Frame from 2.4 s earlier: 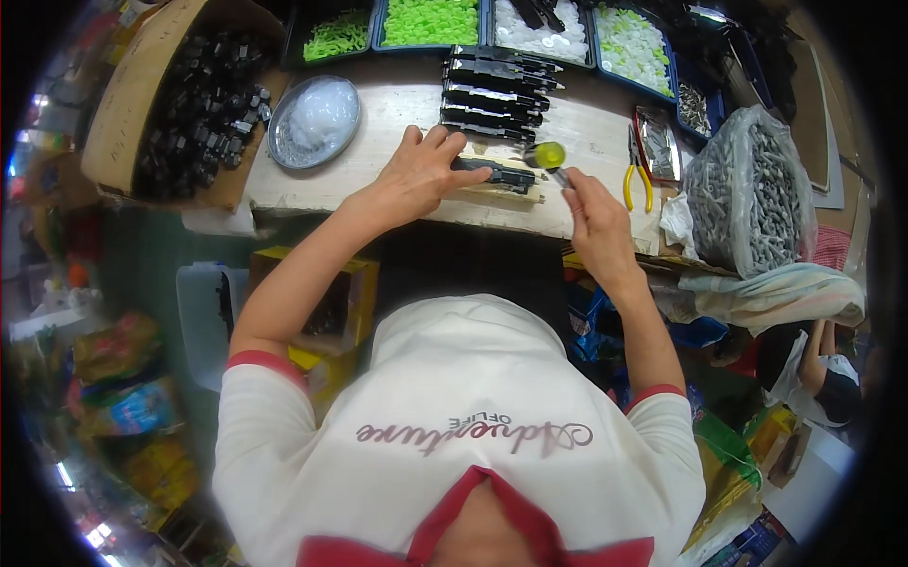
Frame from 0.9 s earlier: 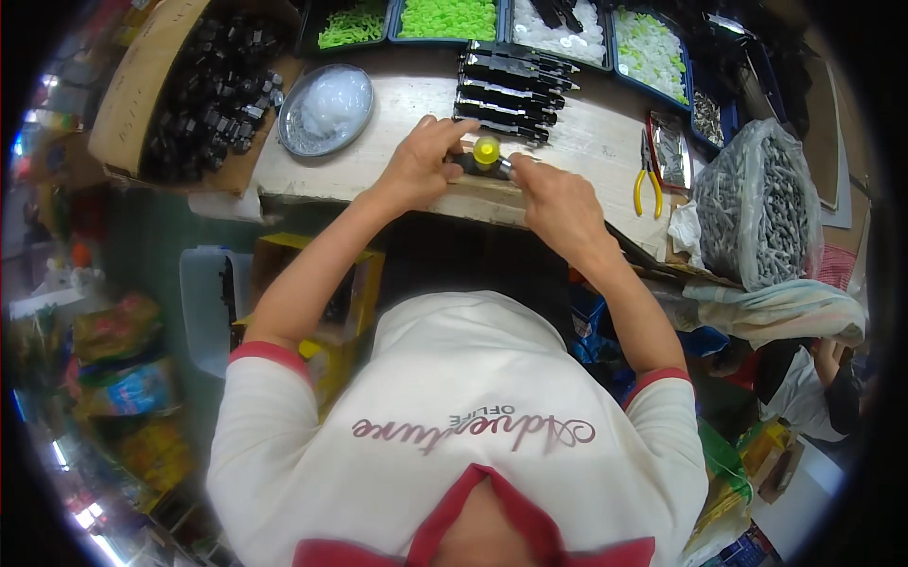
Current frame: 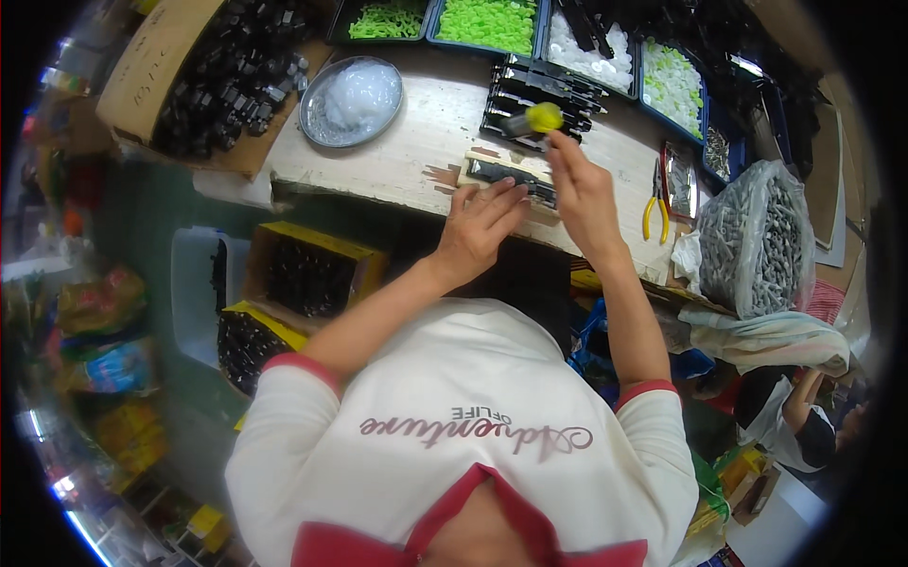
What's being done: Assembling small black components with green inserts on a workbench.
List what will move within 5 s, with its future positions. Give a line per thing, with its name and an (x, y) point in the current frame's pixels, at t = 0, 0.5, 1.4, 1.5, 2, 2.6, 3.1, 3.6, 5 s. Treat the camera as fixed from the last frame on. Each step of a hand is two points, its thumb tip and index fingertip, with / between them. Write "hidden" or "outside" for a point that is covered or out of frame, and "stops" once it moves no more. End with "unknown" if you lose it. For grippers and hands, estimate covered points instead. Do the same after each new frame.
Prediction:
small mallet with yellow and black head: (545, 139) (616, 202) (622, 219) stops
assembled black plastic housing: (508, 179) (568, 122) hidden hidden hidden hidden hidden hidden hidden
long black housing base: hidden hidden hidden hidden hidden (515, 181) (538, 178) stops
small glossy black plastic block: hidden hidden hidden hidden hidden (333, 122) (407, 144) (482, 173) (478, 172)
left hand: (499, 222)/(523, 203) (523, 127)/(553, 115) (309, 107)/(306, 95) (281, 127)/(277, 117) (299, 100)/(287, 93) (349, 130)/(344, 118) (493, 169)/(492, 159) (485, 165)/(483, 161) (496, 14)/(492, 4)
right hand: (550, 159)/(547, 140) (630, 198)/(629, 180) (604, 21)/(608, 5) (601, 39)/(601, 14) (520, 201)/(509, 170) (494, 192)/(487, 168) (516, 169)/(510, 158) (513, 168)/(509, 159) (682, 187)/(684, 182)

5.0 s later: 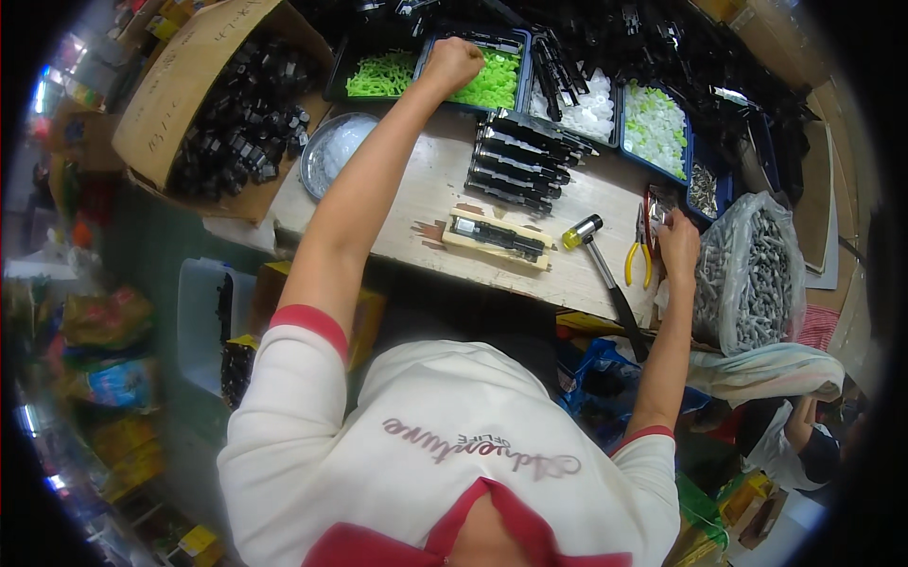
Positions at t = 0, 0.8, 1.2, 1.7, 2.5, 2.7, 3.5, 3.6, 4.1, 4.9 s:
small green plastic insert: hidden (493, 242) (491, 246) (488, 243) (492, 228) (479, 228) stops
left hand: (485, 68)/(481, 57) (488, 243)/(499, 229) (489, 251)/(495, 228) (487, 249)/(493, 225) (470, 223)/(474, 212) (470, 225)/(477, 211) (484, 206)/(480, 194) (508, 121)/(507, 113) (535, 100)/(536, 102) (539, 104)/(541, 101)
right hand: (668, 228)/(671, 223) (558, 235)/(555, 230) (508, 236)/(506, 233) (499, 241)/(496, 237) (502, 228)/(503, 225) (494, 229)/(493, 223) (555, 221)/(557, 218) (569, 227)/(573, 225) (581, 233)/(585, 232) (570, 236)/(573, 235)

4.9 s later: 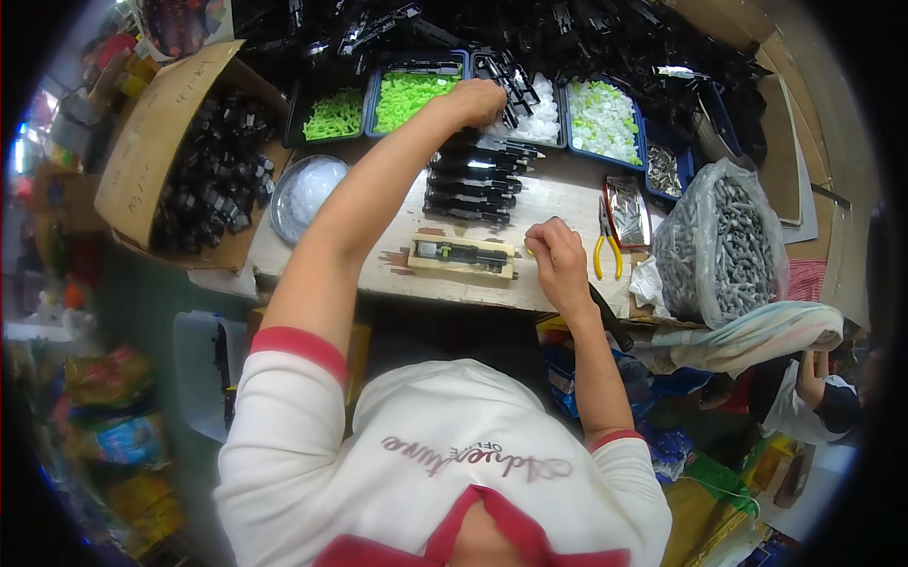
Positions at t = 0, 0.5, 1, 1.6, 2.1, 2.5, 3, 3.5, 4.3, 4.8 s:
small white plastic insert: hidden (498, 96) (501, 139) (479, 253) (460, 249) hidden hidden hidden hidden hidden
left hand: (487, 118)/(489, 115) (501, 88)/(503, 87) (495, 134)/(505, 129) (472, 256)/(484, 246) (449, 250)/(460, 244) (447, 262)/(448, 239) (450, 261)/(454, 242) (485, 242)/(486, 227) (594, 132)/(593, 128) (576, 195)/(580, 182)
right hand: (532, 241)/(535, 240) (529, 230)/(530, 230) (539, 220)/(538, 217) (488, 239)/(491, 242) (471, 257)/(469, 249) (474, 257)/(473, 253) (469, 256)/(464, 251) (600, 211)/(601, 205) (628, 215)/(626, 215) (626, 207)/(623, 205)

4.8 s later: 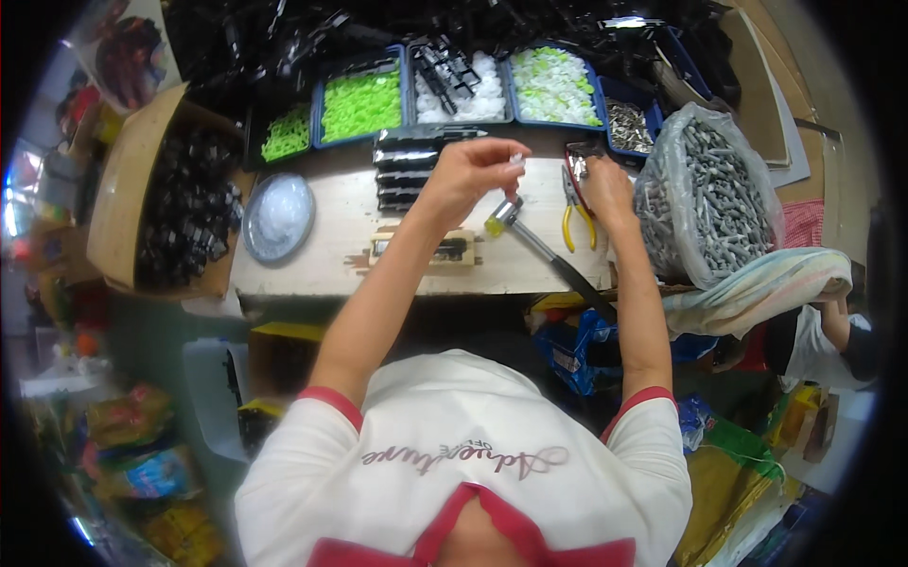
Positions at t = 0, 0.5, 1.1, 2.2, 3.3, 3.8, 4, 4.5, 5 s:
small white plastic gear: (516, 159) (455, 243) (441, 247) (426, 240) hidden hidden hidden hidden hidden
thin metal pin: hidden (468, 229) (444, 234) (427, 240) hidden hidden hidden hidden hidden
left hand: (521, 169)/(526, 154) (449, 248)/(461, 234) (432, 251)/(445, 242) (408, 241)/(413, 231) (423, 254)/(424, 235) (424, 253)/(426, 238) (424, 255)/(426, 243) (425, 254)/(424, 236) (425, 255)/(424, 234)
right hand: (595, 173)/(591, 171) (479, 218)/(477, 214) (448, 230)/(447, 228) (440, 245)/(436, 239) (436, 249)/(431, 242) (438, 248)/(432, 241) (438, 248)/(428, 240) (435, 247)/(430, 242) (529, 193)/(523, 183)

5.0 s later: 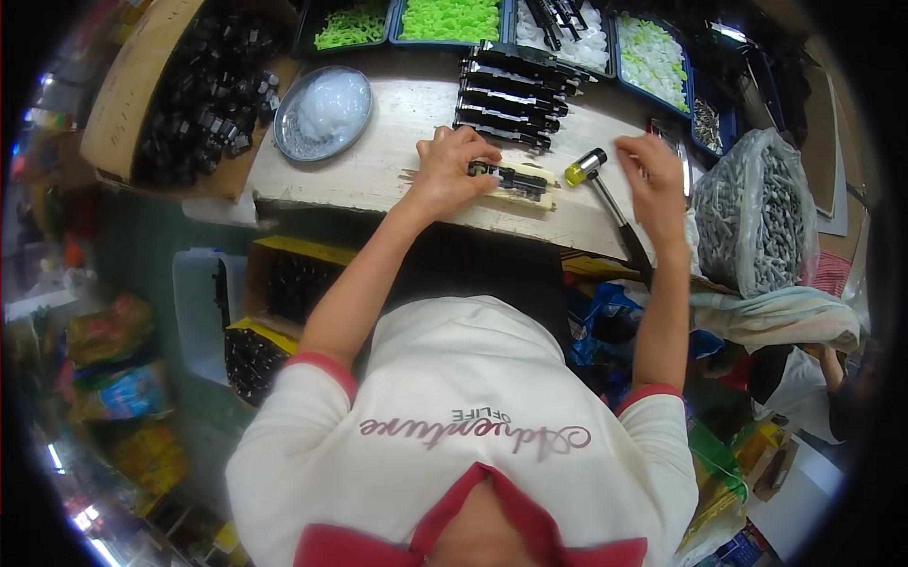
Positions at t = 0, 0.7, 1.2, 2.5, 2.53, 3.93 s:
left hand: (490, 187)/(493, 165) (376, 34)/(375, 20) (363, 34)/(361, 24) (309, 13)/(309, 8) (308, 12)/(308, 7) (323, 139)/(323, 133)
right hand: (622, 154)/(619, 143) (767, 217)/(781, 207) (779, 217)/(784, 219) (769, 213)/(771, 207) (772, 215)/(775, 208) (640, 182)/(639, 163)

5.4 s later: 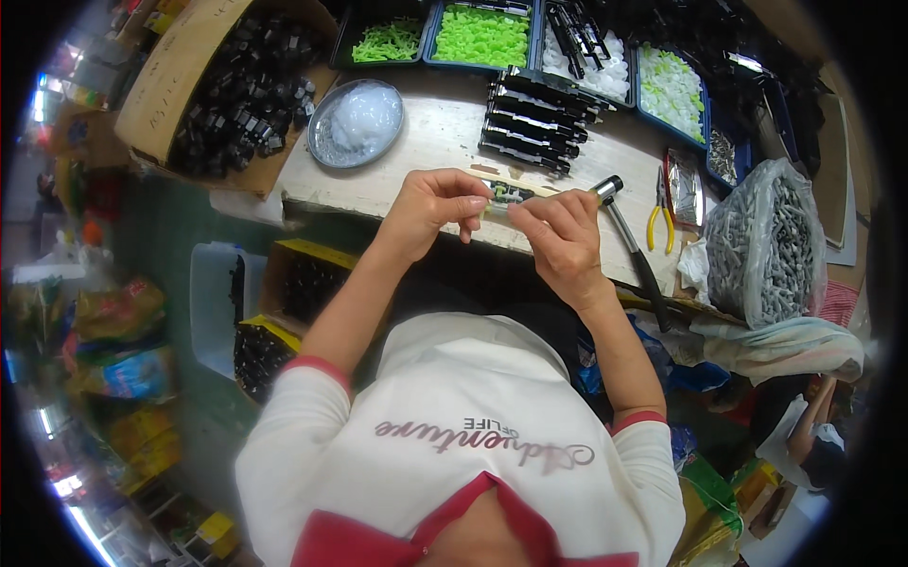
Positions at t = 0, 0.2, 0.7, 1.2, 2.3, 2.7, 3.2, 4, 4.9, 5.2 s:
thin green plastic lever: (485, 207) (492, 214) (526, 195) (522, 195) (526, 201) stops
small grey plastic plunger: (502, 207) (511, 213) (553, 205) (546, 204) stops
long black housing cover: hidden hidden hidden hidden hidden hidden hidden hidden (641, 9) (646, 120)
left hand: (482, 202)/(488, 197) (487, 204)/(496, 199) (509, 200)/(511, 184) (513, 207)/(514, 190) (511, 205)/(514, 204) unknown
right hand: (536, 227)/(520, 211) (545, 230)/(528, 213) (568, 212)/(566, 202) (559, 213)/(559, 202) (559, 205)/(565, 207) (554, 203)/(568, 217) (555, 207)/(572, 211) (624, 68)/(613, 55) (671, 8)/outside (651, 79)/(636, 79)

